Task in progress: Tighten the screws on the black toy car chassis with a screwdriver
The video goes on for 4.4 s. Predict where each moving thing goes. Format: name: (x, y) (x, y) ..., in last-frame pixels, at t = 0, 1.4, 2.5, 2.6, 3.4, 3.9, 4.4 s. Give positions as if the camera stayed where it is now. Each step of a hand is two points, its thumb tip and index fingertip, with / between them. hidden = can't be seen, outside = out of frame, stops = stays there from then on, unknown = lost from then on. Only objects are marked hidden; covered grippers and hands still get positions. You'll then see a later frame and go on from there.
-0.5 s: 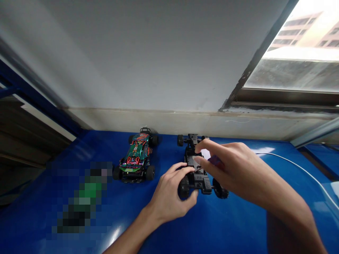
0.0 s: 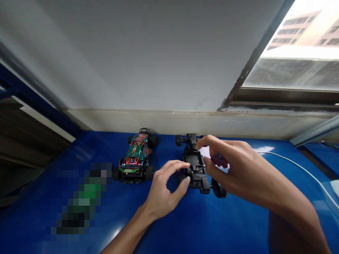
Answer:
purple-handled screwdriver: (216, 160) (211, 160) (210, 162) stops
right hand: (208, 159)/(196, 152) (204, 158)/(193, 153) (203, 159)/(192, 154) (204, 160)/(191, 154) (200, 165)/(192, 159) (200, 168)/(186, 152) (197, 162)/(189, 150)

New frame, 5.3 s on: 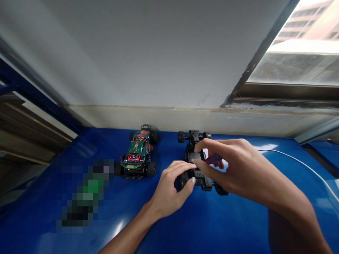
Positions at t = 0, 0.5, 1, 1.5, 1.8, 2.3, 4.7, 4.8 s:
left hand: (195, 179)/(199, 169) (194, 176)/(197, 168) (193, 174)/(197, 168) stops
right hand: (200, 160)/(196, 157) (207, 156)/(195, 149) (205, 156)/(194, 152) (206, 157)/(194, 151) (207, 156)/(195, 150) (206, 155)/(195, 151) (207, 158)/(198, 154) (207, 159)/(199, 154)

